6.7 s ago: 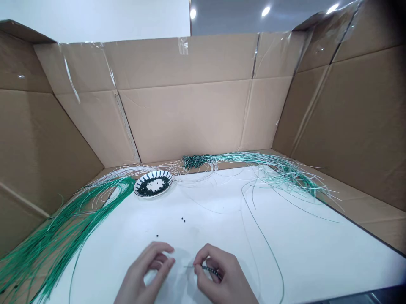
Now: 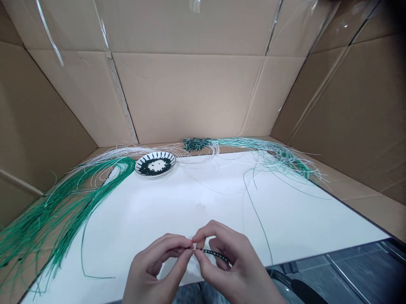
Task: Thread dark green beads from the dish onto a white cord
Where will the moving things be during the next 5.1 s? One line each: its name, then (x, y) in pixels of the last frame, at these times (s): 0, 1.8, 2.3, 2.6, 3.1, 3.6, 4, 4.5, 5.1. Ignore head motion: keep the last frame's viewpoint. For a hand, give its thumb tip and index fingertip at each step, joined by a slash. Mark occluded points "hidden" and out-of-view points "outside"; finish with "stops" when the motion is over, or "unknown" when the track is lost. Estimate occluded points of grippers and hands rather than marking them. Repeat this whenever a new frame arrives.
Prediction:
white and green cords strung with dark beads: (213, 253) (190, 237) (201, 238) (208, 238) (208, 234) (202, 248) (203, 252) (205, 244) (206, 249)
right hand: (195, 254)/(192, 251) (191, 241)/(183, 240) (185, 258)/(180, 231) (193, 241)/(187, 245) (195, 230)/(196, 237) (188, 241)/(188, 250) (189, 243)/(190, 255) (188, 233)/(191, 246) (189, 251)/(194, 258)

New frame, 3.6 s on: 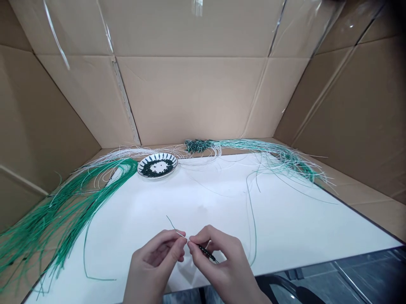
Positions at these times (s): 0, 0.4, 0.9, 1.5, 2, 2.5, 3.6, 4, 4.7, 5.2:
left hand: (192, 237)/(187, 241) (189, 238)/(184, 245) (193, 240)/(190, 259) (194, 245)/(187, 254) (188, 233)/(185, 243) (185, 234)/(184, 246) (174, 225)/(175, 232) (173, 228)/(172, 233) (176, 237)/(172, 229) (180, 243)/(179, 243)
right hand: (190, 243)/(190, 253) (191, 246)/(192, 258) (190, 236)/(193, 248) (191, 254)/(196, 262) (191, 249)/(193, 261) (188, 248)/(188, 250) (194, 251)/(190, 248) (191, 247)/(188, 226) (191, 241)/(190, 253) (190, 254)/(191, 262)

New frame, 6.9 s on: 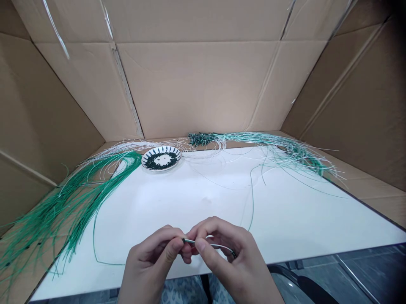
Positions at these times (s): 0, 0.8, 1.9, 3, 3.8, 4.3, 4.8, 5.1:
white and green cords strung with dark beads: (214, 246) (217, 248) (220, 243) (220, 240) (220, 249) (222, 245) (223, 243) (221, 238)
small dark green bead: (184, 240) (187, 248) (191, 253) (190, 245) (188, 250) (191, 256) stops
left hand: (185, 234)/(187, 256) (189, 239)/(189, 260) (194, 242)/(189, 269) (193, 237)/(192, 258) (191, 241)/(190, 260) (194, 245)/(190, 267) (196, 248)/(192, 269) (196, 246)/(192, 272)
right hand: (190, 243)/(194, 253) (196, 255)/(197, 259) (202, 259)/(199, 262) (197, 249)/(199, 255) (196, 255)/(199, 261) (198, 262)/(200, 265) (198, 265)/(204, 267) (195, 259)/(202, 258)

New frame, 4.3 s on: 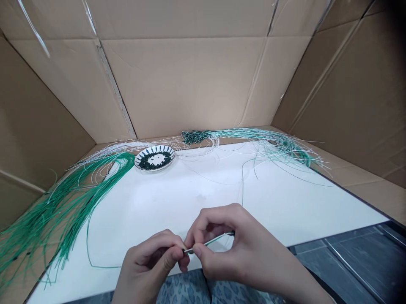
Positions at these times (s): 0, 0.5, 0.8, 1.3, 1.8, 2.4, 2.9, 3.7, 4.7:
white and green cords strung with dark beads: (214, 239) (215, 237) (213, 232) (208, 224) (208, 226) (207, 239) (208, 235) (211, 233) (213, 230)
small dark green bead: (185, 252) (186, 251) (186, 251) (184, 247) (180, 245) (180, 244) (182, 245) hidden hidden
left hand: (187, 241)/(185, 263) (189, 244)/(186, 265) (189, 242)/(186, 267) (185, 236)/(183, 267) (180, 235)/(178, 267) (181, 235)/(183, 256) (184, 237)/(184, 259) (190, 235)/(191, 249) (195, 226)/(193, 240)
right hand: (191, 257)/(193, 260) (191, 260)/(196, 261) (188, 255)/(195, 253) (182, 239)/(185, 248) (182, 239)/(185, 248) (183, 245)/(182, 255) (184, 247)/(184, 260) (187, 237)/(186, 257) (201, 233)/(196, 236)

